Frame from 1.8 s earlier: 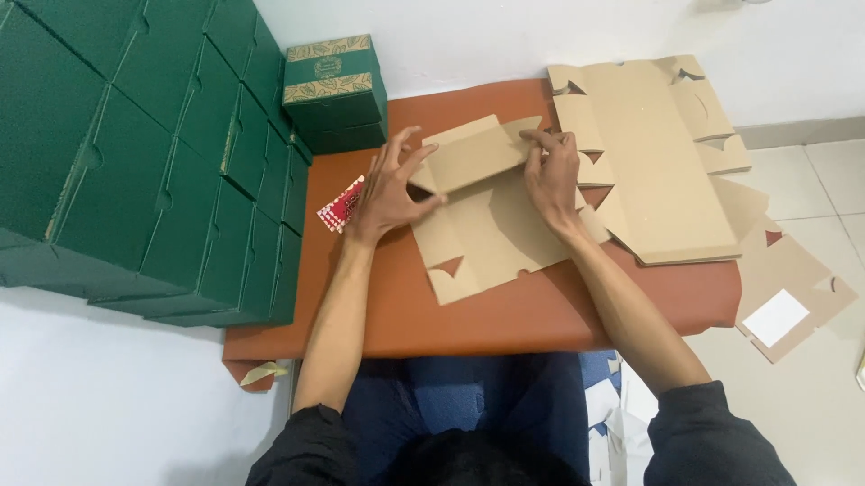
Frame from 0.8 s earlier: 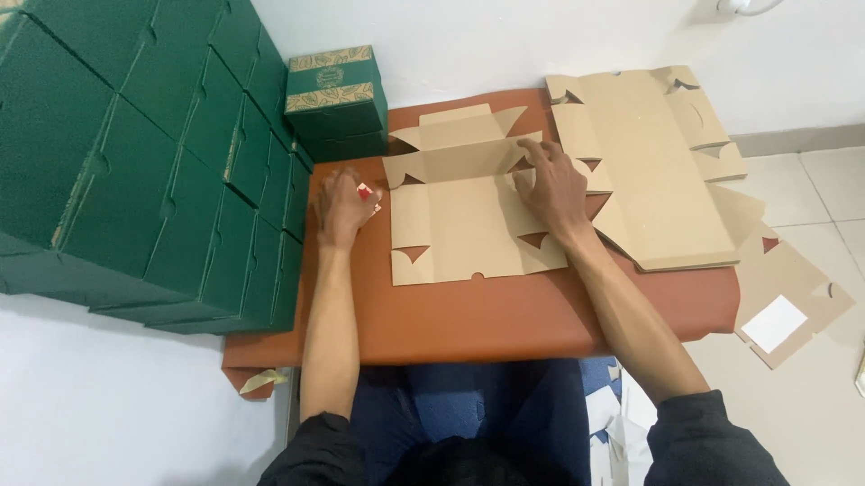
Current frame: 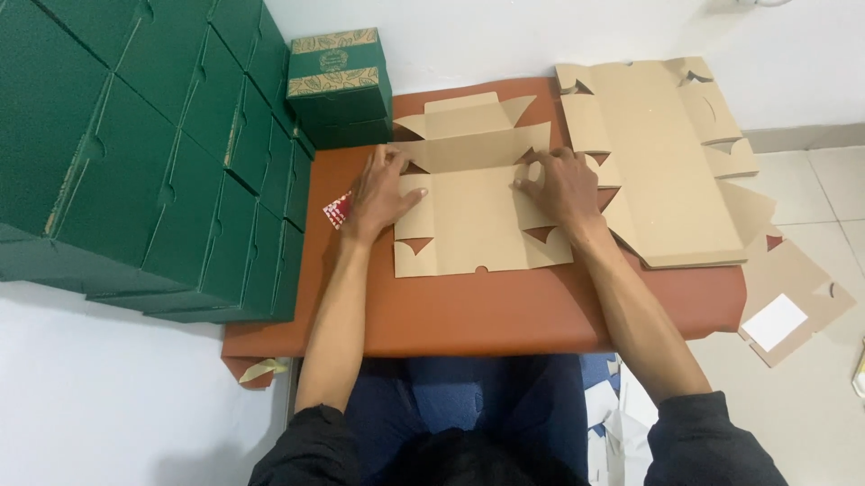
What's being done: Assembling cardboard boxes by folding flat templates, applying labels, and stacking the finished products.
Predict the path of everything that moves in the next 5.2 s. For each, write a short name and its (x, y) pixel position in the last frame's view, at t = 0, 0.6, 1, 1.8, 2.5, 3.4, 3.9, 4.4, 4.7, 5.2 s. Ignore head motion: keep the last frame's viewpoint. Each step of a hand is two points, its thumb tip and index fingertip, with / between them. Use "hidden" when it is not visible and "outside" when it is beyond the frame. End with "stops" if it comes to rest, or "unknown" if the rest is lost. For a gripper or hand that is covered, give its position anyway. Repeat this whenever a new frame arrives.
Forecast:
green and brown cardboard box template: (474, 192) (474, 195) (475, 189) (480, 183) (474, 162) (477, 169) stops
left hand: (420, 193)/(412, 164) (421, 177)/(403, 130) (421, 184)/(412, 137) (456, 263)/(468, 227) (457, 200)/(462, 171) (460, 235)/(466, 236) (446, 240)/(466, 237) (414, 187)/(396, 211) (447, 195)/(453, 198) (464, 222)/(473, 226)
right hand: (527, 185)/(527, 165) (524, 180)/(547, 113) (529, 172)/(539, 106) (515, 272)/(493, 229) (489, 205)/(487, 173) (563, 230)/(545, 217) (506, 241)/(501, 216) (496, 236)/(507, 224) stops

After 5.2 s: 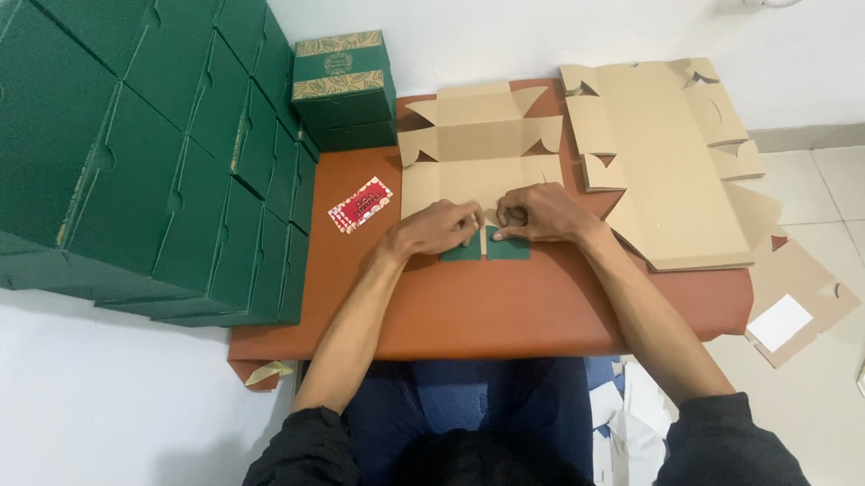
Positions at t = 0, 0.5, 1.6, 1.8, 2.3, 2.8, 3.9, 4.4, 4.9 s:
green and brown cardboard box template: (481, 175) (484, 176) (480, 177) (480, 178) (478, 179) (477, 179) (480, 191) (503, 141) (506, 153)
left hand: (469, 224)/(478, 228) (457, 194)/(454, 213) (447, 217)/(464, 196) (426, 183)/(439, 159) (420, 161)/(425, 141) (463, 215)/(470, 202) (430, 212)/(422, 203) (434, 180)/(429, 164) (477, 257)/(478, 213)
right hand: (501, 239)/(511, 225) (534, 166)/(530, 155) (503, 186)/(497, 181) (496, 193)/(495, 184) (493, 200)/(494, 178) (494, 201)/(495, 179) (537, 141)/(531, 123) (573, 134)/(577, 104) (556, 187)/(526, 179)

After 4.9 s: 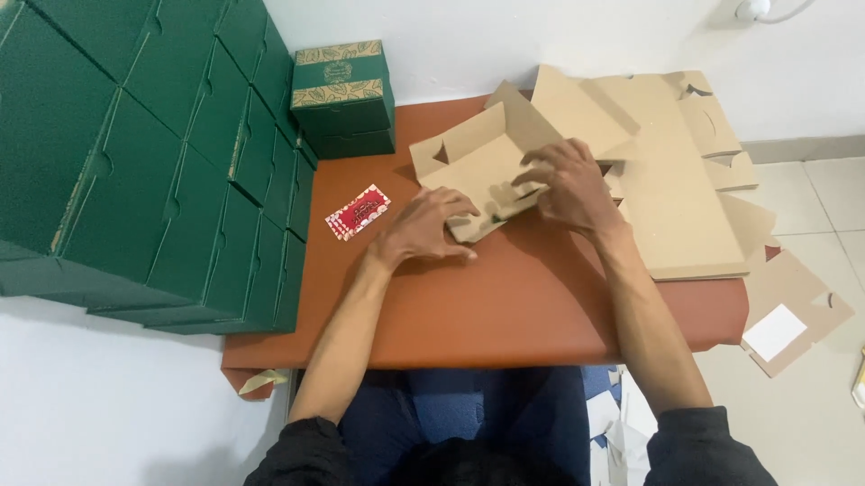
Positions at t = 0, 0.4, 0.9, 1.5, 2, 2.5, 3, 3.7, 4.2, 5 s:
left hand: (473, 262)/(475, 218) (454, 220)/(457, 213) (469, 197)/(473, 186) (467, 198)/(466, 193) (479, 207)/(475, 196) (486, 207)/(477, 199) (481, 213)/(479, 204) (481, 214)/(477, 207) (481, 212)/(478, 209) (477, 190)/(475, 190)
right hand: (552, 193)/(523, 185) (524, 201)/(514, 197) (502, 199)/(493, 191) (503, 202)/(493, 195) (501, 206)/(493, 194) (592, 216)/(536, 183) (535, 199)/(535, 194) (520, 205)/(520, 201) (511, 216)/(517, 201) (510, 202)/(502, 208)

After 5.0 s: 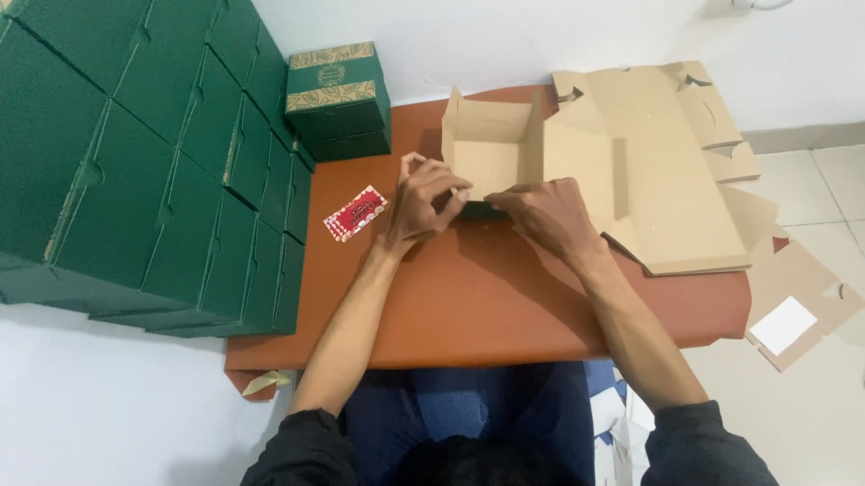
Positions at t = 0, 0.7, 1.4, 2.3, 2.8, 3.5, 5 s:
green and brown cardboard box template: (503, 155) (491, 172) (494, 185) (478, 171) (485, 169) (481, 170) (478, 166)
left hand: (471, 190)/(469, 190) (422, 168)/(449, 169) (465, 225)/(462, 219) (459, 212)/(459, 208) (476, 213)/(479, 198) (452, 217)/(485, 188) (470, 199)/(474, 188)
right hand: (504, 202)/(497, 207) (543, 202)/(549, 202) (556, 166)/(537, 166) (513, 213)/(519, 205) (526, 190)/(541, 185) (520, 209)/(526, 197) (508, 215)/(516, 196)

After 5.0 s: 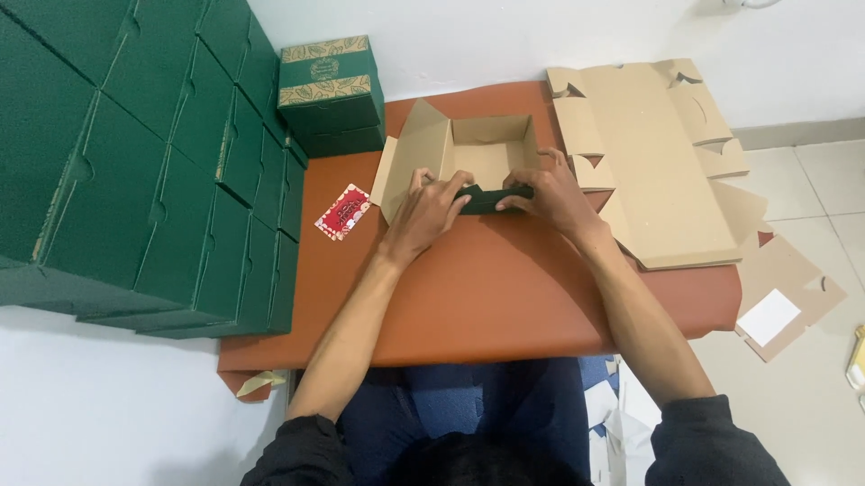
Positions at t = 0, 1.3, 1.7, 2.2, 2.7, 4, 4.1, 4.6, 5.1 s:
green and brown cardboard box template: (473, 162) (485, 176) (484, 187) stops
red patterned card with white back: (343, 211) (343, 211) (343, 211) (343, 211) (356, 195) (400, 158) (436, 175) (488, 169) (493, 191)
small pile of red patterned cards: (339, 216) (339, 216) (339, 216) (339, 216) (356, 201) (331, 203) stops
left hand: (465, 195)/(469, 184) (462, 204)/(471, 208) (430, 202)/(448, 209) (410, 202)/(435, 207) (370, 208)/(350, 200) (406, 156)/(404, 142) (445, 178)/(436, 152) (437, 159)/(430, 135) (426, 153)/(425, 130)
right hand: (503, 211)/(511, 192) (533, 156)/(535, 146) (531, 173)/(527, 160) (531, 188)/(534, 172) (529, 166)/(529, 167) (506, 169)/(509, 157) (496, 191)/(493, 161) (511, 174)/(515, 154) (529, 152)/(531, 125)

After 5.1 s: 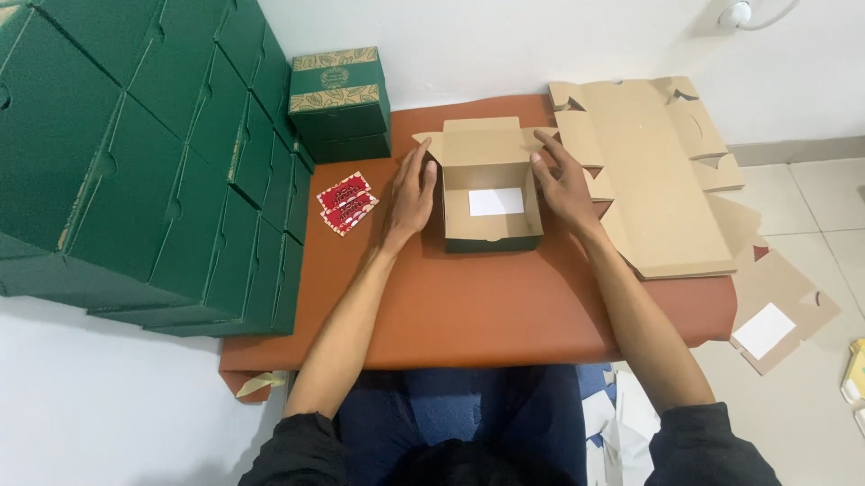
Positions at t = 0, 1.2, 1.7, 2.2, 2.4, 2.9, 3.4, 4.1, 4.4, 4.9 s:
left hand: (433, 159)/(432, 137) (425, 158)/(403, 121) (433, 161)/(440, 137) (432, 162)/(440, 136) (432, 163)/(438, 140) (435, 168)/(441, 137) (443, 182)/(455, 158) (447, 187)/(455, 160) stops
right hand: (533, 161)/(535, 135) (560, 147)/(585, 99) (554, 161)/(562, 104) (559, 151)/(555, 126) (557, 154)/(550, 139) (546, 156)/(552, 162) (538, 168)/(532, 158) (550, 176)/(537, 159) (545, 179)/(531, 159) (548, 185)/(532, 162)

